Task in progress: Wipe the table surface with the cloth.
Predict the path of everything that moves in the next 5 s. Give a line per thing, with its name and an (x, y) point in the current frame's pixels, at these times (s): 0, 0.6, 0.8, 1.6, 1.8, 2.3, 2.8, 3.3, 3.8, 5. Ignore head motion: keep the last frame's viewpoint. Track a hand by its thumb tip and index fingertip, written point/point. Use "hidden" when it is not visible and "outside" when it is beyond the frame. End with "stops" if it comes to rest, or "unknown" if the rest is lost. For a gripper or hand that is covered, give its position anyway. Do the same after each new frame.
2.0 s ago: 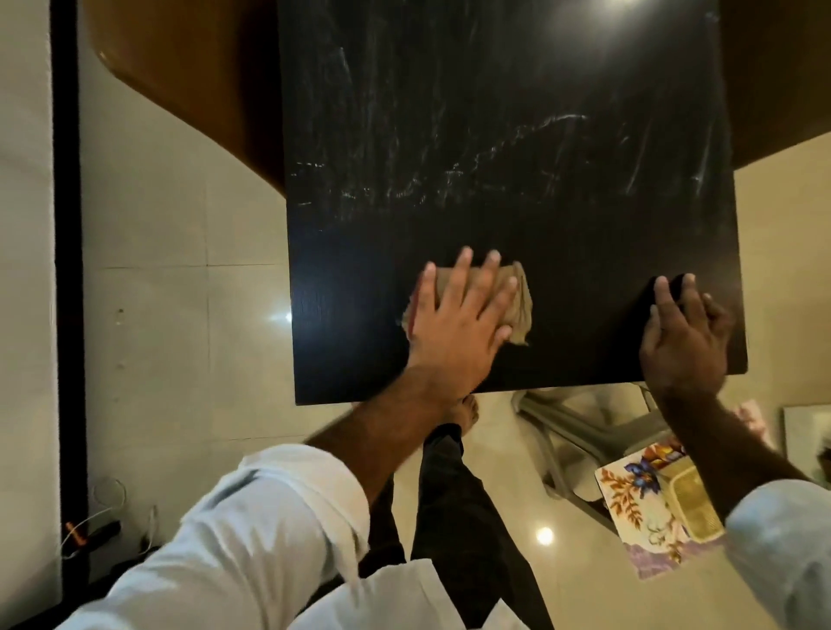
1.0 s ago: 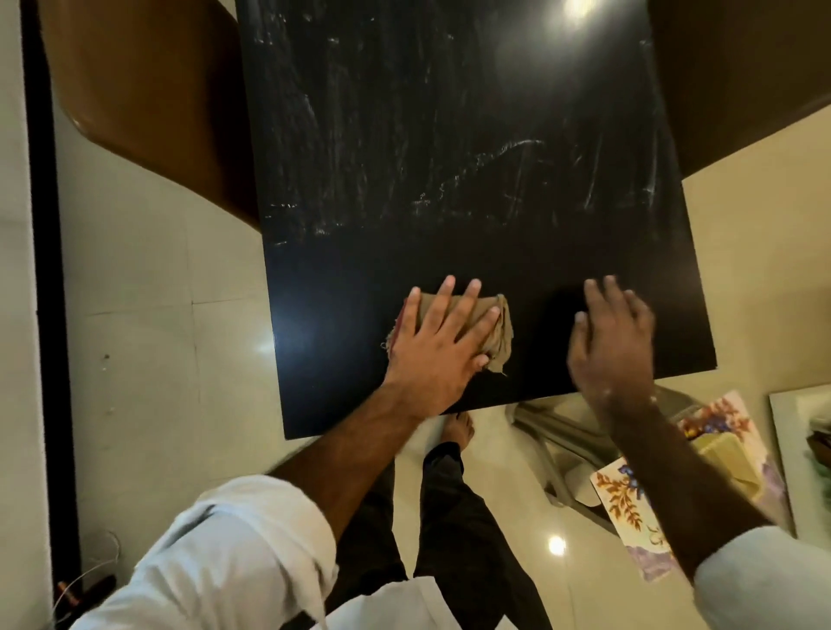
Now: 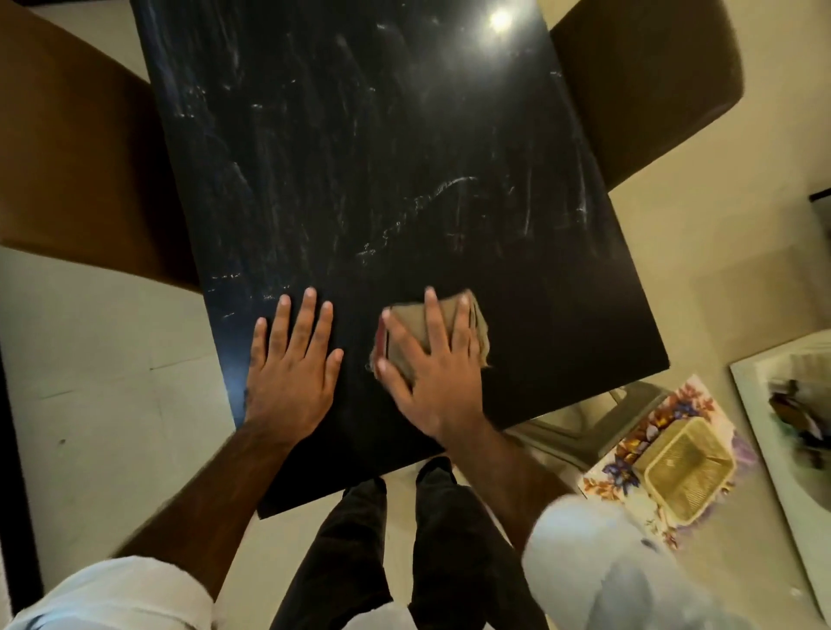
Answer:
tan cleaning cloth with red edge: (430, 338) (508, 276) (568, 317) (595, 249) (532, 204) (544, 230) (493, 335) (424, 247) (420, 217) (275, 301)
left hand: (337, 348)/(318, 301) (439, 305)/(420, 258) (450, 287)/(428, 243) (451, 285)/(427, 243) (448, 288)/(425, 244) (371, 299)/(331, 257) (365, 299)/(331, 254) (360, 302)/(330, 256) (310, 321)/(265, 277) (314, 327)/(293, 261)
right hand: (383, 366)/(393, 310) (465, 300)/(476, 248) (526, 339)/(545, 287) (556, 257)/(578, 216) (490, 216)/(509, 172) (501, 235)/(526, 193) (451, 362)/(468, 309) (378, 278)/(388, 223) (374, 228)/(393, 186) (359, 291)/(369, 245)

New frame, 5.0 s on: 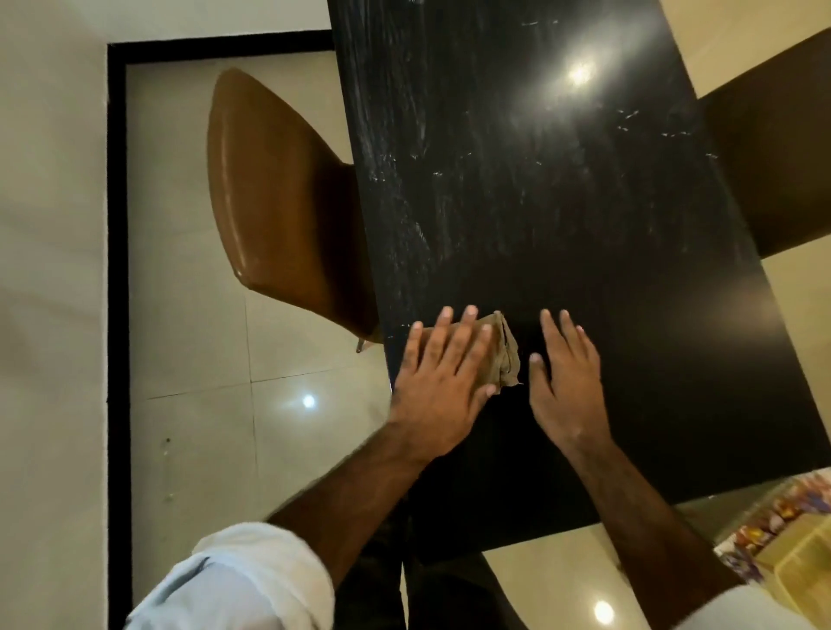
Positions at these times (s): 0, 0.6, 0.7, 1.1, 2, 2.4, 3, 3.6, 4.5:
tan cleaning cloth with red edge: (461, 356) (403, 211) (421, 250) (408, 287) (494, 307) (541, 464) (559, 309) (545, 269) (714, 231)
left hand: (496, 385)/(482, 320) (424, 216)/(408, 181) (443, 261)/(430, 220) (426, 299)/(417, 255) (426, 247)/(420, 209) (427, 255)/(413, 216) (481, 250)/(470, 208) (477, 251)/(467, 209) (569, 248)/(548, 208)
right hand: (537, 354)/(549, 311) (538, 359)/(555, 322) (540, 358)/(554, 322) (550, 359)/(555, 326) (448, 313)/(476, 265) (487, 476)/(521, 424) (512, 320)/(538, 273) (501, 275)/(527, 234) (676, 220)/(708, 193)

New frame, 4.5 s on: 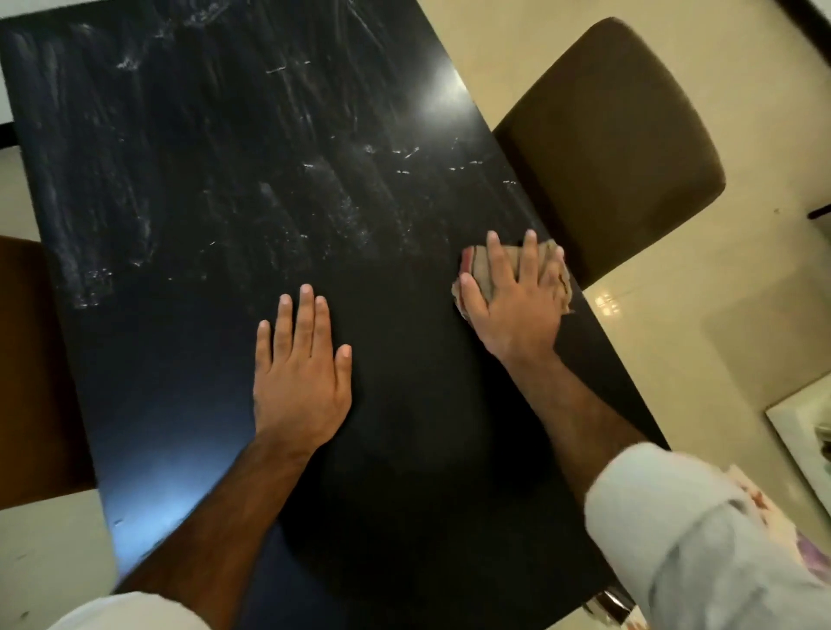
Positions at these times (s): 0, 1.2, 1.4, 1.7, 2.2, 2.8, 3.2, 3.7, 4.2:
tan cleaning cloth with red edge: (513, 281) (543, 283) (427, 240) (418, 344) (251, 370) (250, 420) outside outside outside
left hand: (341, 345)/(312, 298) (341, 342)/(312, 297) (339, 345)/(308, 297) (215, 367)/(170, 323) (165, 403)/(149, 337) (243, 472)/(251, 402) outside outside outside
right hand: (467, 277)/(500, 237) (500, 276)/(531, 234) (378, 248)/(403, 204) (370, 366)/(391, 305) (197, 396)/(219, 331) (318, 539)/(343, 471) outside/(191, 540) outside outside

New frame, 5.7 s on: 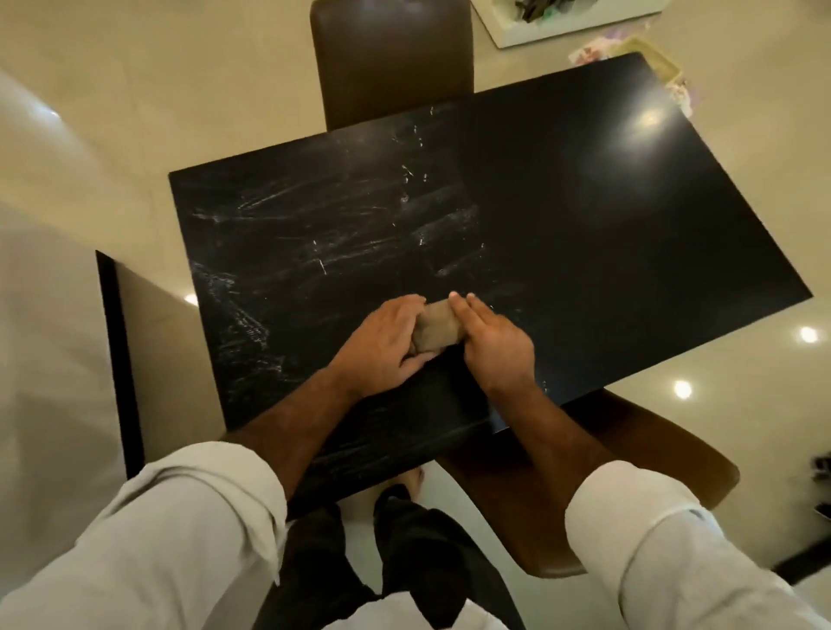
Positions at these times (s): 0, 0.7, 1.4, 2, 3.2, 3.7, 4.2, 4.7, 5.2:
tan cleaning cloth with red edge: (436, 326) (488, 336) (492, 300) (479, 255) (477, 329) (449, 368) (454, 391) (496, 363) (521, 351)
left hand: (432, 358)/(423, 310) (388, 311)/(370, 268) (378, 279)/(355, 239) (370, 258)/(345, 219) (369, 315)/(360, 272) (370, 325)/(360, 283) (380, 357)/(372, 315) (381, 356)/(371, 315) (373, 360)/(367, 318)
right hand: (469, 335)/(457, 296) (451, 358)/(468, 315) (456, 313)/(476, 277) (446, 268)/(465, 235) (448, 341)/(467, 306) (415, 384)/(429, 346) (417, 405)/(436, 365) (458, 369)/(480, 333) (483, 349)/(506, 316)

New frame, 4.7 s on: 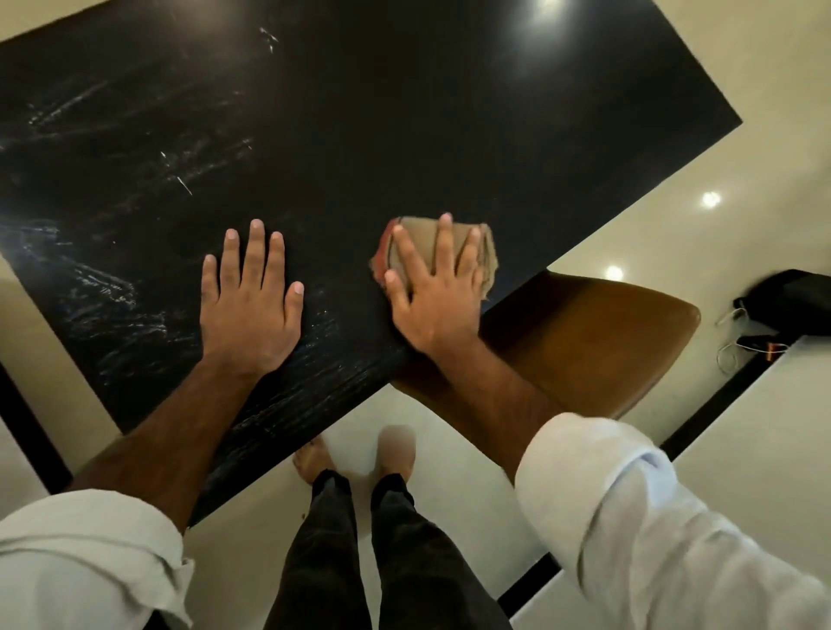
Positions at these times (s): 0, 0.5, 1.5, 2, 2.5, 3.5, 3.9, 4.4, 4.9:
tan cleaning cloth with red edge: (435, 258) (461, 238) (310, 414) (263, 269) (263, 386) (123, 397) (219, 410) (126, 311) (56, 287)
left hand: (294, 281)/(267, 232) (285, 287)/(262, 237) (205, 334)/(187, 278) (198, 336)/(176, 280) (270, 390)/(245, 336) (163, 394)/(116, 351) (269, 408)/(234, 355) (167, 303)/(118, 261) (90, 280)/(61, 236)
right hand: (392, 275)/(410, 227) (417, 246)/(437, 201) (269, 452)/(277, 391) (218, 299)/(223, 247) (316, 305)/(307, 260) (317, 284)/(312, 247) stops

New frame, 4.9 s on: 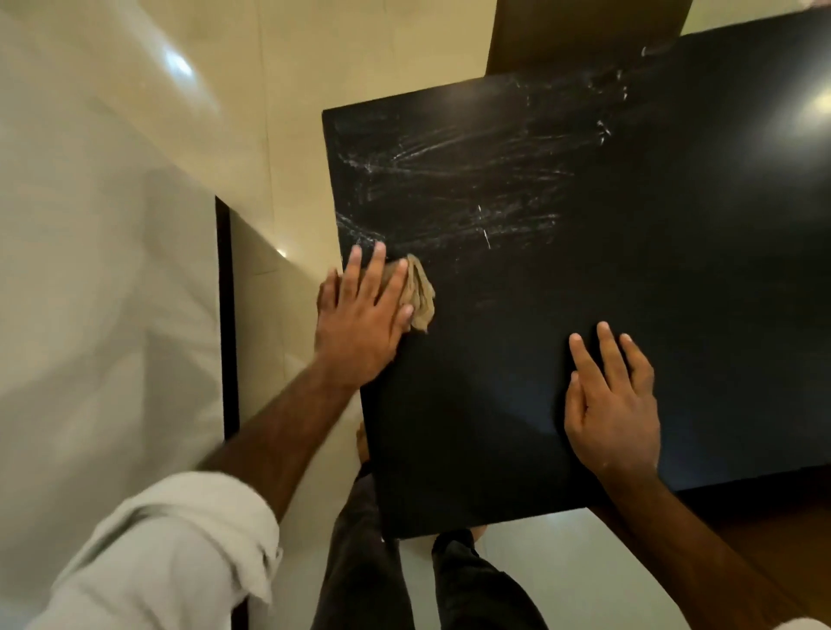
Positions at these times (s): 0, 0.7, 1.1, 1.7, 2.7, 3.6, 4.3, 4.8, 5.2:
tan cleaning cloth with red edge: (379, 296) (402, 265) (486, 295) (567, 244) (527, 251) (662, 111) (659, 54) (652, 102) (542, 147)
left hand: (407, 302)/(395, 257) (432, 278)/(434, 233) (524, 312)/(535, 264) (419, 232)/(412, 189) (440, 177)/(445, 136) (449, 178)/(457, 145) (483, 144)/(491, 112) (486, 129)/(494, 96) (479, 141)/(489, 96)
right hand: (578, 375)/(585, 338) (576, 369)/(584, 332) (580, 350)/(593, 324) (525, 234)/(561, 208) (490, 243)/(529, 215) (627, 90)/(665, 78) (625, 30)/(663, 14) (620, 82)/(659, 68) (499, 152)/(524, 122)

